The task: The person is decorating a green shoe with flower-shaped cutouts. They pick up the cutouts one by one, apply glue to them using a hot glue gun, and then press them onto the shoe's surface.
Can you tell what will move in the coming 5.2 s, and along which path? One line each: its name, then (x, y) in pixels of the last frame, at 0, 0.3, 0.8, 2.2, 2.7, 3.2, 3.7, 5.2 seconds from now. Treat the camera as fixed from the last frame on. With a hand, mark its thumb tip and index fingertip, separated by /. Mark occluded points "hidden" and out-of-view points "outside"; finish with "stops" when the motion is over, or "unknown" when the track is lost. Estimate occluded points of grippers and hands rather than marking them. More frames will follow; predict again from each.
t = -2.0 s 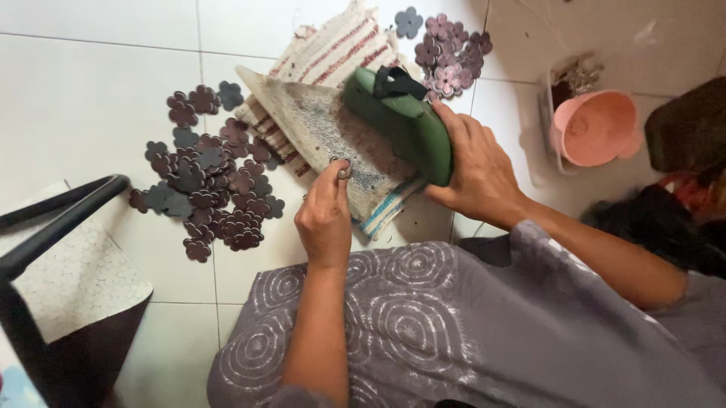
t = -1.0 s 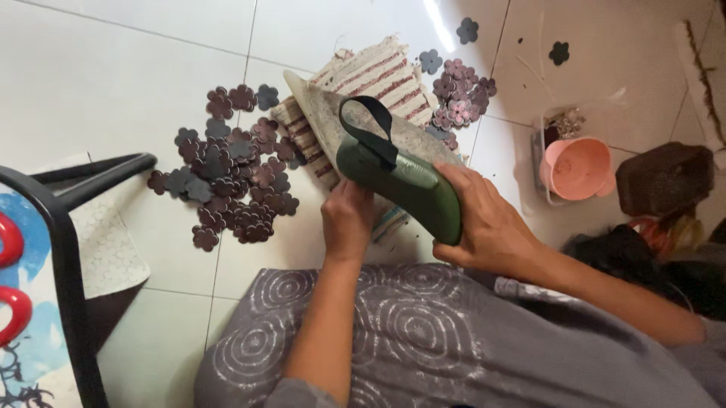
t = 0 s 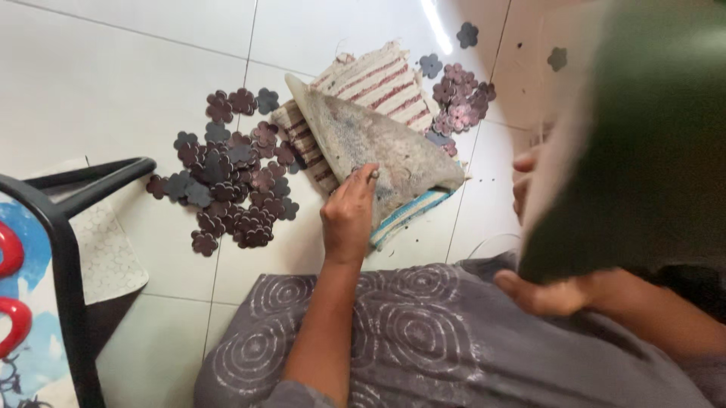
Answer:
green shoe last with black strap: (641, 153) (412, 184) (409, 143) (368, 127) (368, 127) (368, 127) (368, 127) (439, 138)
thin metal hole punch: (374, 175) (368, 178) (355, 186) (312, 248) (307, 232) (300, 233) (313, 231) (344, 200)
dark leather flower cutout: (358, 170) (365, 174) (376, 180) hidden hidden hidden hidden hidden
left hand: (372, 178)/(370, 165) (366, 185)/(365, 180) (362, 186)/(360, 172) (304, 249)/(313, 237) (303, 229)/(308, 220) (295, 231)/(298, 220) (311, 229)/(310, 218) (355, 196)/(353, 187)
right hand: (472, 263)/(480, 188) (450, 256)/(453, 172) (419, 202)/(440, 140) (387, 160)/(379, 138) (267, 141)/(249, 126) (312, 161)/(312, 162) (356, 190)/(351, 182) (441, 210)/(469, 131)

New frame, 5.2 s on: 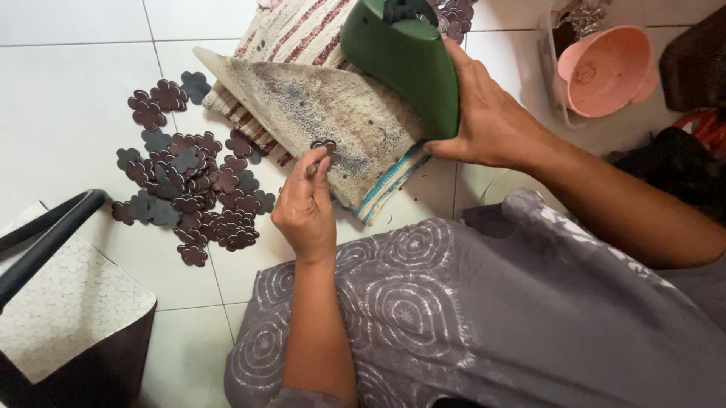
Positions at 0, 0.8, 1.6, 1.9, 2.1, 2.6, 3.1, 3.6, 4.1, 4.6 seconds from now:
green shoe last with black strap: (406, 62) (356, 161) (384, 134) (664, 103) (365, 147) (357, 96) (375, 85) stops
thin metal hole punch: (313, 169) hidden hidden (337, 141) (333, 151) (323, 181) (330, 179) (296, 237) (241, 219) (243, 219)
dark leather flower cutout: (324, 148) (324, 148) (324, 148) (324, 148) (328, 150) (337, 153) (394, 170) (447, 79) hidden hidden
left hand: (324, 161)/(319, 151) (328, 162)/(327, 163) (333, 149)/(331, 145) (334, 151)/(328, 138) (332, 153)/(330, 148) (334, 169)/(324, 156) (337, 176)/(334, 162) (299, 238)/(294, 219) (246, 215)/(243, 200) (241, 217)/(238, 204)
right hand: (432, 150)/(448, 38) (428, 210)/(395, 130) (449, 212)/(439, 107) (449, 212)/(451, 121) (425, 220)/(397, 119) (385, 166)/(380, 99) (412, 168)/(407, 138) (467, 73)/(468, 22) (251, 161)/(225, 155) (184, 137)/(164, 135)

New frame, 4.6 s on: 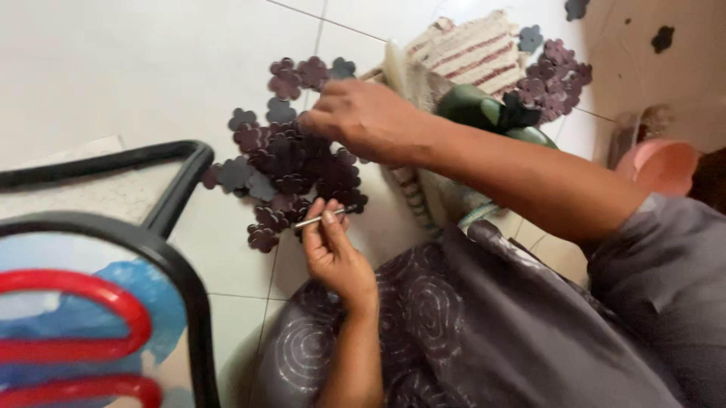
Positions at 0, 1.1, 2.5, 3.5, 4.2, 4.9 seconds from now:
green shoe last with black strap: (493, 119) (492, 137) (522, 142) (687, 124) (634, 191) (509, 131)
thin metal hole punch: (324, 216) (418, 200) (443, 177) (461, 165) (461, 166) (467, 196)
left hand: (326, 215)/(320, 200) (432, 199)/(432, 184) (445, 178)/(451, 167) (454, 170)/(458, 155) (453, 174)/(458, 159) (479, 189)/(477, 178)
right hand: (320, 122)/(299, 114) (507, 192)/(543, 128) (539, 216)/(573, 137) (587, 263)/(609, 202) (537, 261)/(534, 224) (521, 205)/(559, 147)

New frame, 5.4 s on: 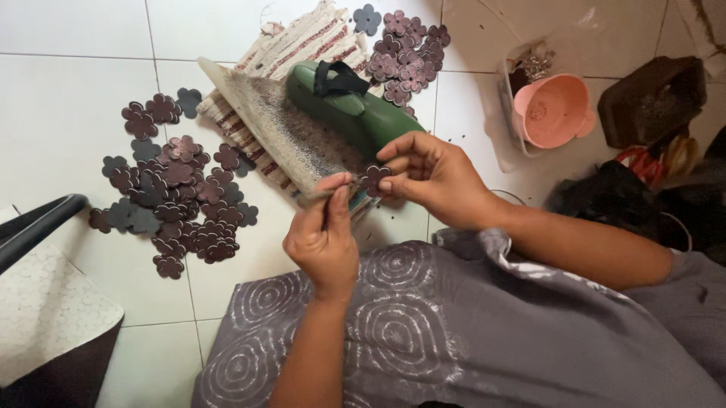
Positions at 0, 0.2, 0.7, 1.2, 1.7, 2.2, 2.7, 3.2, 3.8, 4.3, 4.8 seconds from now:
green shoe last with black strap: (352, 109) (352, 109) (352, 109) (352, 109) (352, 109) (352, 109) (374, 106) (374, 109) (375, 110) (377, 115) (348, 157)
thin metal hole punch: (329, 193) (296, 220) (286, 229) (264, 223) (269, 216) (272, 216) (286, 179) (289, 175) (296, 166) (316, 157) (317, 152)
dark leather flower cutout: (375, 180) (382, 170) (380, 109) (378, 38) stops
left hand: (340, 186)/(340, 176) (312, 218)/(304, 196) (282, 233)/(294, 217) (259, 221)/(265, 207) (276, 214)/(269, 202) (288, 212)/(281, 199) (301, 171)/(296, 162) (304, 167)/(298, 160) (308, 161)/(302, 156) (313, 159)/(308, 150) (310, 164)/(311, 155)
right hand: (390, 184)/(384, 158) (401, 173)/(391, 147) (315, 137)/(294, 114) (237, 161)/(232, 153) (316, 166)/(294, 149) (338, 167)/(323, 145) (393, 168)/(407, 91) (394, 169)/(409, 93) (400, 179)/(410, 94) (413, 190)/(415, 97) (403, 216)/(382, 133)

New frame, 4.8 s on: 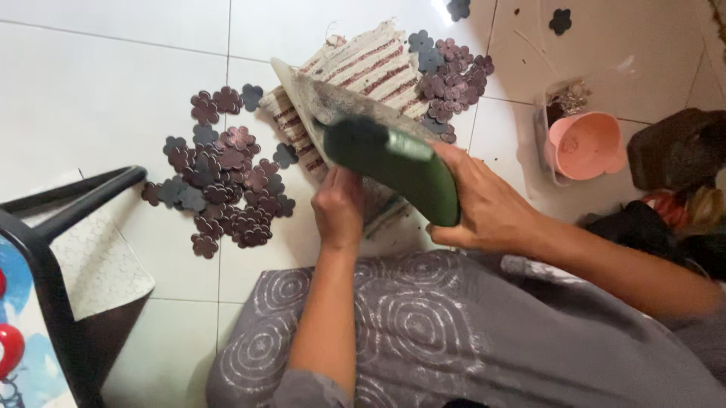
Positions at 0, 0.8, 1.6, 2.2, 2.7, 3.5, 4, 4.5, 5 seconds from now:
green shoe last with black strap: (395, 164) (618, 122) (415, 147) (399, 118) (400, 126) stops
thin metal hole punch: (363, 157) (366, 150) (355, 157) (347, 161) (384, 202) (313, 255) (292, 224) (281, 225) (294, 218)
dark leather flower cutout: hidden hidden hidden (358, 156) (405, 173) hidden hidden hidden hidden
dark leather flower cutout: hidden hidden hidden hidden hidden hidden hidden (275, 126) (348, 154)
left hand: (353, 168)/(356, 160) (363, 159)/(361, 148) (365, 160)/(360, 153) (354, 160)/(350, 151) (401, 191)/(391, 180) (308, 261)/(303, 243) (286, 223)/(284, 209) (274, 226)/(273, 213) (289, 218)/(285, 205)
right hand: (437, 227)/(429, 147) (463, 245)/(442, 198) (460, 235)/(467, 144) (425, 195)/(435, 106) (418, 191)/(413, 154) (480, 100)/(495, 54) (271, 191)/(260, 175) (281, 134)/(270, 117) (368, 181)/(344, 159)

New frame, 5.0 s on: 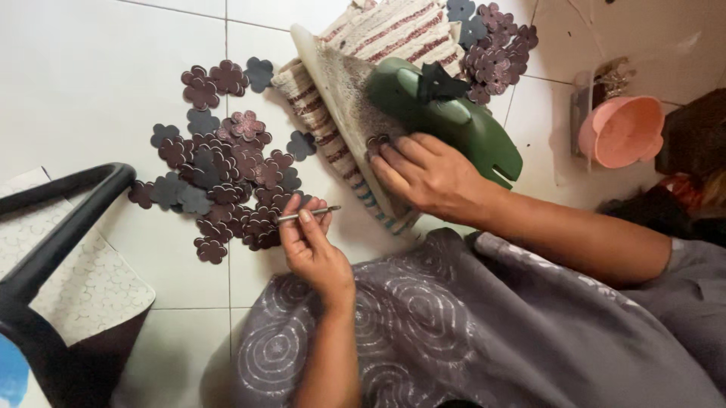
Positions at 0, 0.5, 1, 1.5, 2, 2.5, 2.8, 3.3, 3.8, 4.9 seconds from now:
green shoe last with black strap: (445, 117) (434, 114) (455, 115) (459, 119) (432, 141) outside (436, 151) (432, 163) (434, 134) (445, 106)
thin metal hole punch: (309, 213) (348, 169) (344, 166) (379, 153) (382, 148) (384, 143) hidden hidden hidden (396, 190)
dark leather flower cutout: (379, 145) (379, 148) (379, 148) (379, 148) hidden hidden hidden hidden hidden (451, 167)
left hand: (304, 214)/(297, 197) (358, 168)/(350, 150) (355, 159)/(351, 146) (377, 155)/(378, 141) (369, 163)/(378, 143) (378, 151)/(380, 134) (372, 155)/(375, 135) (369, 159)/(368, 140) (370, 160)/(372, 136) (407, 193)/(409, 167)
right hand: (400, 176)/(375, 152) (450, 170)/(483, 90) (462, 174)/(495, 103) (469, 187)/(501, 99) (466, 227)/(469, 179) (512, 249)/(529, 155) (483, 231)/(493, 132) (481, 233)/(488, 138) (472, 218)/(483, 120) (477, 170)/(471, 150)

